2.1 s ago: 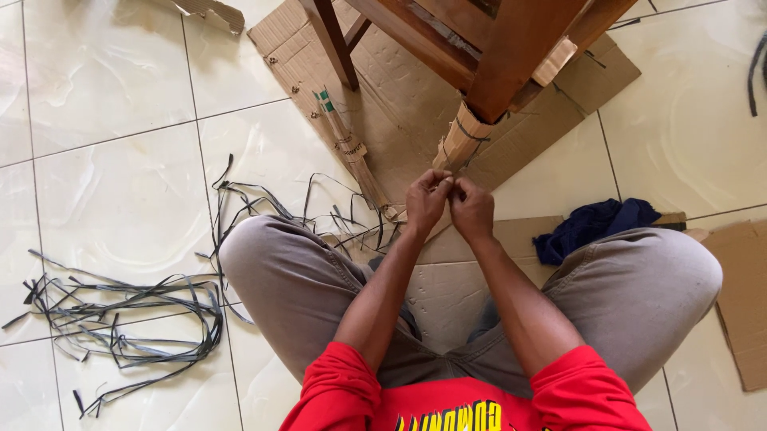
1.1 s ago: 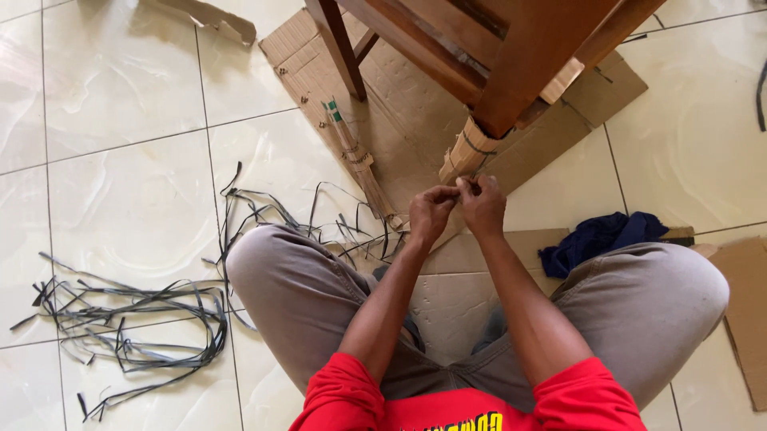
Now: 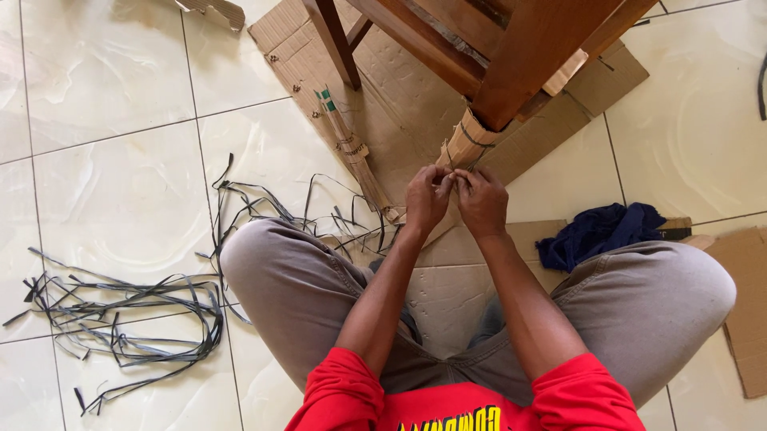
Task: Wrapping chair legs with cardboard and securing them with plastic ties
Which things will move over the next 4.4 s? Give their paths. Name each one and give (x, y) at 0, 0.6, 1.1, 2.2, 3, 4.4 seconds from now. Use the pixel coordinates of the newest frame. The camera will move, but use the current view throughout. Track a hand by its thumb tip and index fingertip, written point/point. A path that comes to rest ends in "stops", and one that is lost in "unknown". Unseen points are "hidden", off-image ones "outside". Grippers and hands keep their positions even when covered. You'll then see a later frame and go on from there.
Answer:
left hand: (453, 177)/(451, 177) (453, 171)/(454, 169) (456, 182)/(453, 169) (445, 166)/(444, 168) (457, 170)/(458, 174) (444, 161)/(443, 164)
right hand: (460, 180)/(456, 174) (459, 176)/(463, 179) (461, 179)/(460, 175) (477, 175)/(481, 174) (483, 166)/(485, 165) (481, 170)/(483, 170)

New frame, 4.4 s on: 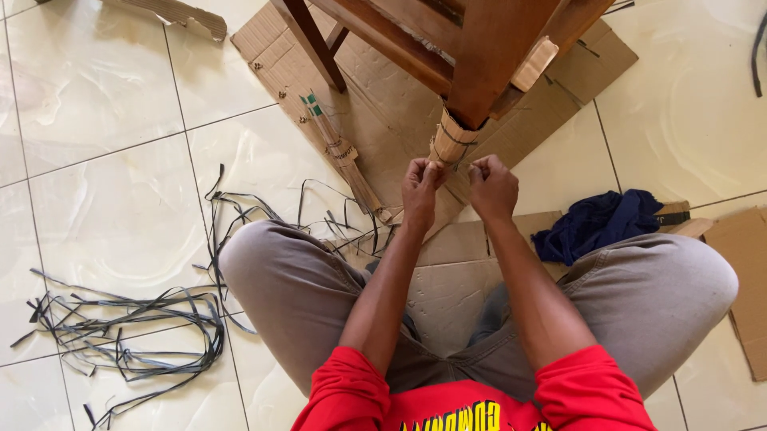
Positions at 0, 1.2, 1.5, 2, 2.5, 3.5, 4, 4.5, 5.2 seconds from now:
black plastic tie: (451, 165) (462, 176) (462, 176) (461, 177) (461, 175) stops
left hand: (434, 163)/(434, 166) (462, 182)/(462, 183) (465, 187)/(464, 186) (461, 192)/(466, 190) (458, 192)/(458, 184) (451, 174)/(456, 173) stops
right hand: (472, 170)/(475, 170) (465, 195)/(462, 186) (467, 177)/(468, 172) (468, 175)/(469, 176) (468, 182)/(469, 178) (467, 175)/(465, 177) (465, 174)/(463, 175) (467, 173)/(464, 172) (465, 177)/(461, 178)

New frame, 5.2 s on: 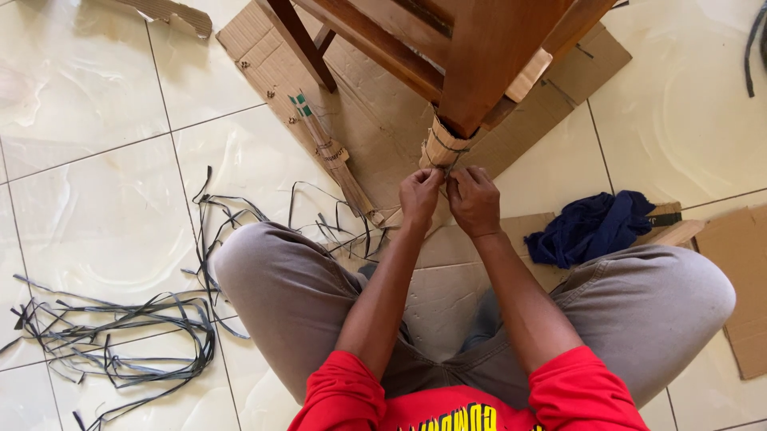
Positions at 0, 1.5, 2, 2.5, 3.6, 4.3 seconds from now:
left hand: (441, 173)/(443, 177) (441, 176)/(442, 172) (440, 175)/(441, 173) (439, 176)/(441, 172) (458, 169)/(454, 172) (438, 177)/(432, 169)
right hand: (453, 177)/(449, 178) (451, 179)/(451, 174) (452, 177)/(453, 173) (466, 173)/(468, 172) (472, 176)/(475, 184) (482, 166)/(482, 165)

